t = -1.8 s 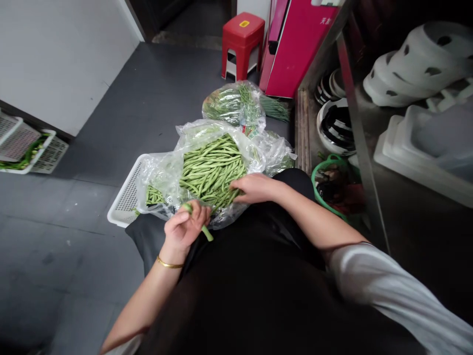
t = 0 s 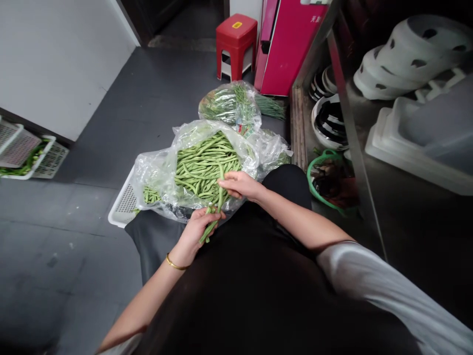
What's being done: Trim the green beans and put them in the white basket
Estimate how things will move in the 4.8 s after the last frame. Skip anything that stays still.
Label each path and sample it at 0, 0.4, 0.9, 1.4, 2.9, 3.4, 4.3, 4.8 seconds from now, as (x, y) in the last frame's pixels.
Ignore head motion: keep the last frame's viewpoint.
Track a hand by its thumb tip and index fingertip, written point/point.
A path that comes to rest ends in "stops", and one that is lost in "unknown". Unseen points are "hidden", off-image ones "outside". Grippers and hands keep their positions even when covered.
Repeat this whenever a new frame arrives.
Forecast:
bunch of green beans: (209, 223) (200, 220) (207, 210) (202, 206) (198, 205) (196, 207) (206, 216) (169, 202)
green bean: hidden hidden hidden hidden (195, 190) (200, 190) (219, 203) (192, 224)
left hand: (220, 213)/(221, 216) (211, 211)/(213, 215) (220, 203)/(215, 205) (217, 205)/(211, 207) (209, 194)/(205, 198) (213, 204)/(208, 205) (218, 209)/(218, 215) (177, 188)/(179, 199)
right hand: (218, 188)/(224, 195) (226, 174)/(227, 178) (218, 200)/(221, 201) (214, 216)/(222, 211) (216, 207)/(227, 211) (220, 217)/(229, 223) (224, 183)/(234, 184) (202, 206)/(213, 211)

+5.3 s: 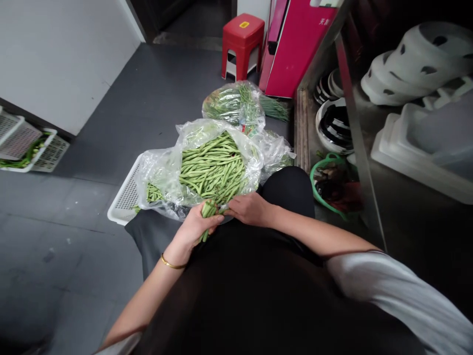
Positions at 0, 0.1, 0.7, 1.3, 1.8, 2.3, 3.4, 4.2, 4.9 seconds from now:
green bean: hidden hidden hidden (204, 181) (200, 185) (231, 184) hidden hidden hidden
left hand: (226, 218)/(217, 213) (229, 219)/(220, 212) (223, 214)/(213, 216) (224, 200)/(216, 202) (214, 199)/(219, 201) (229, 218)/(226, 216) (230, 220)/(227, 217) (216, 203)/(217, 205) (216, 197)/(208, 202)
right hand: (224, 212)/(233, 211) (224, 213)/(235, 217) (209, 174)/(210, 172) (218, 195)/(218, 198) (227, 206)/(235, 214) (225, 192)/(228, 196) (226, 203)/(231, 205) (225, 174)/(226, 171) (224, 216)/(232, 220)

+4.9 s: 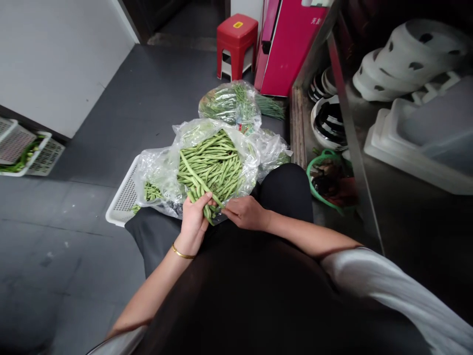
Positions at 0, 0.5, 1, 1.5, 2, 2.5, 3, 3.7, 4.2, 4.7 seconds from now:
bunch of green beans: (202, 203) (210, 210) (203, 211) (214, 207) (202, 207) (203, 202) (213, 212) (204, 203) (214, 212) (206, 212)
green bean: (200, 181) (225, 189) (232, 178) (225, 194) hidden hidden hidden hidden hidden hidden
green bean: hidden hidden hidden hidden hidden (213, 191) (232, 192) (226, 193) (225, 227) hidden
left hand: (215, 193)/(207, 198) (222, 208)/(216, 208) (216, 207)/(215, 207) (226, 213)/(222, 202) (215, 204)/(213, 199) (213, 192)/(214, 193) (227, 215)/(223, 206) (217, 198)/(211, 188) (227, 214)/(223, 203) (221, 216)/(218, 204)
right hand: (223, 212)/(231, 216) (221, 201)/(224, 193) (227, 207)/(232, 209) (234, 197)/(235, 198) (216, 179)/(221, 175) (222, 204)/(226, 201) (229, 208)/(228, 205) (223, 202)/(229, 198) (224, 208)/(233, 208) (230, 206)/(239, 202)

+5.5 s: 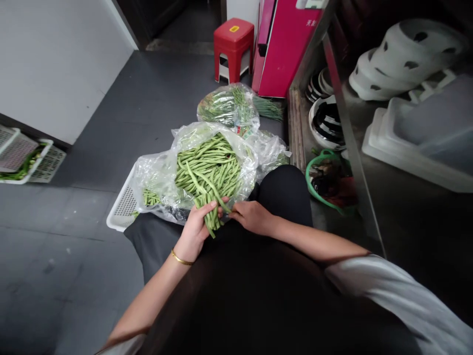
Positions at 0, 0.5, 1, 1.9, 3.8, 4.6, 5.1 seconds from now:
bunch of green beans: (209, 212) (196, 214) (204, 219) (206, 210) (133, 211) stops
green bean: (214, 190) (204, 195) (213, 174) (221, 242) hidden hidden hidden
left hand: (219, 202)/(220, 200) (202, 210)/(204, 203) (211, 217)/(210, 206) (214, 209)/(209, 202) (91, 176)/(91, 171) (223, 204)/(228, 203) (207, 192)/(214, 195)
right hand: (230, 212)/(236, 214) (224, 228)/(229, 232) (218, 195)/(223, 196) (211, 224)/(213, 222) (206, 194)/(214, 193) (227, 209)/(229, 207) (214, 213)/(224, 214)

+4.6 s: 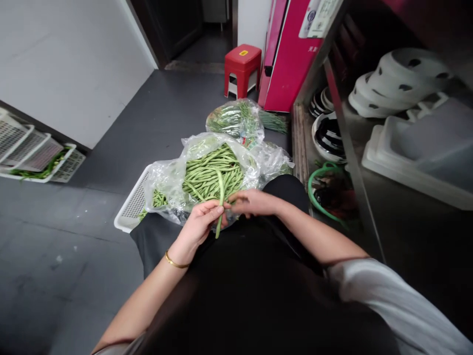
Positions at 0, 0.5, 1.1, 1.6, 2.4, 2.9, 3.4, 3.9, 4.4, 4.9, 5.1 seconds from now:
bunch of green beans: (221, 203) (217, 204) (223, 219) (196, 210) (214, 219) (208, 221) (200, 225) (196, 213) (196, 211) (205, 217) (206, 216)
green bean: hidden hidden hidden hidden hidden hidden hidden (209, 196) (196, 187) (210, 214) (216, 225)
left hand: (225, 207)/(230, 206) (211, 196)/(217, 198) (230, 223)/(229, 227) (211, 208)/(208, 214) (229, 214)/(228, 224) (214, 204)/(214, 211) (207, 210)/(214, 211) (211, 201)/(213, 205) (205, 196)/(206, 197) (213, 208)/(212, 211) (212, 204)/(210, 208)
right hand: (229, 212)/(231, 211) (217, 216)/(226, 218) (230, 217)/(234, 220) (216, 197)/(220, 194) (228, 194)/(226, 199) (213, 221)/(215, 220) (212, 208)/(218, 203) (219, 207)/(223, 205) (227, 192)/(231, 202) (212, 217)/(216, 217) (212, 217)/(212, 220)

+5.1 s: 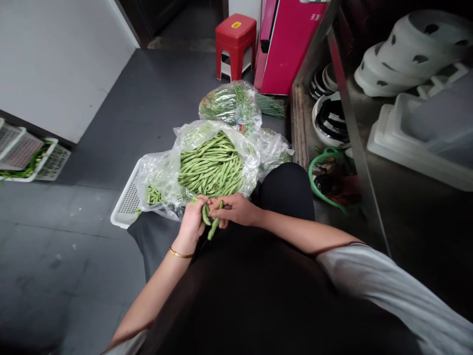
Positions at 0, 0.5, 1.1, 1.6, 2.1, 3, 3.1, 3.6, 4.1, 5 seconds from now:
bunch of green beans: (205, 212) (211, 222) (186, 216) (201, 214) (207, 217) (206, 212) (209, 215) (201, 216) (201, 214) (203, 219)
green bean: (216, 221) (225, 218) hidden hidden hidden hidden hidden hidden hidden hidden
green bean: hidden hidden hidden (211, 196) (219, 205) (215, 219) (220, 206) hidden hidden hidden
left hand: (210, 199)/(209, 203) (229, 226)/(224, 221) (194, 210)/(193, 204) (209, 198)/(210, 201) (222, 217)/(222, 213) (223, 212)/(214, 210) (224, 219)/(215, 215) (212, 213)/(210, 212) (210, 208)/(211, 202) (212, 209)/(217, 208)
right hand: (211, 213)/(211, 216) (229, 220)/(237, 219) (213, 202)/(216, 198) (211, 208)/(215, 210) (220, 203)/(225, 206) (219, 227)/(231, 223) (223, 212)/(226, 206) (221, 205)/(226, 210) unknown

